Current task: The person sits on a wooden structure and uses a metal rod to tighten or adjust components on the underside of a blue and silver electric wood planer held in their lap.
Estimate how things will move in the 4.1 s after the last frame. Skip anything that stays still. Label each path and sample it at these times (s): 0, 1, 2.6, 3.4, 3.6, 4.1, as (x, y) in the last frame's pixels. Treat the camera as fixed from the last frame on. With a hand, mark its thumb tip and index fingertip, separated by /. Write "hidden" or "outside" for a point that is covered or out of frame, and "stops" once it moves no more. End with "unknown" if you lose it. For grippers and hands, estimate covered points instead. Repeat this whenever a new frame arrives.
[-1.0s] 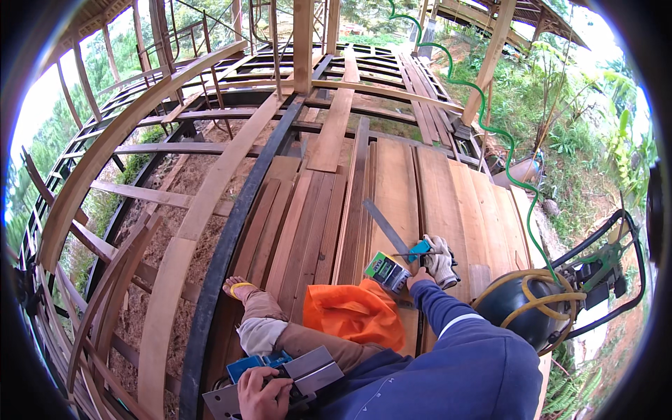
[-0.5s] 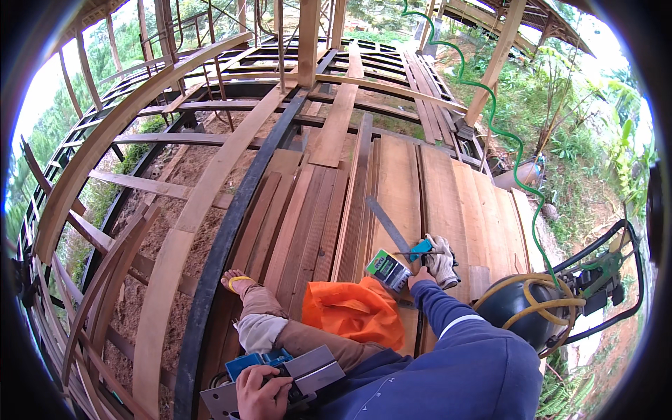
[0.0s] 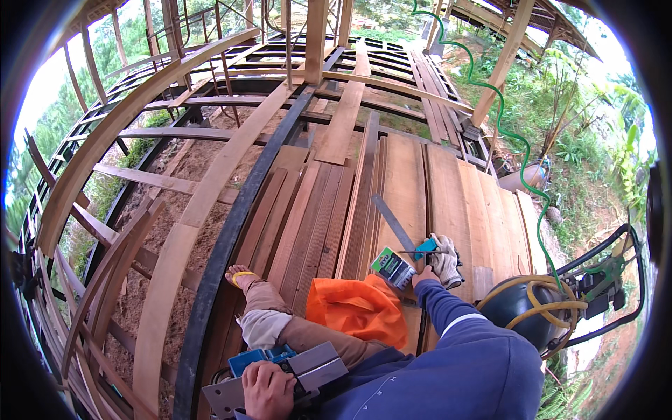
metal T-handle socket wrench: (425, 258) (395, 225) (262, 312) (221, 316) (221, 327) (252, 321)
left hand: (292, 381)/(286, 378) (310, 401)/(283, 360) (295, 381)/(278, 357) (288, 369)/(280, 364) (291, 369)/(281, 364) (294, 375)/(284, 361)
right hand: (417, 276)/(426, 271) (402, 198)/(400, 198) (271, 352)/(245, 332) (257, 365)/(255, 347) (259, 367)/(262, 354) (266, 368)/(255, 356)

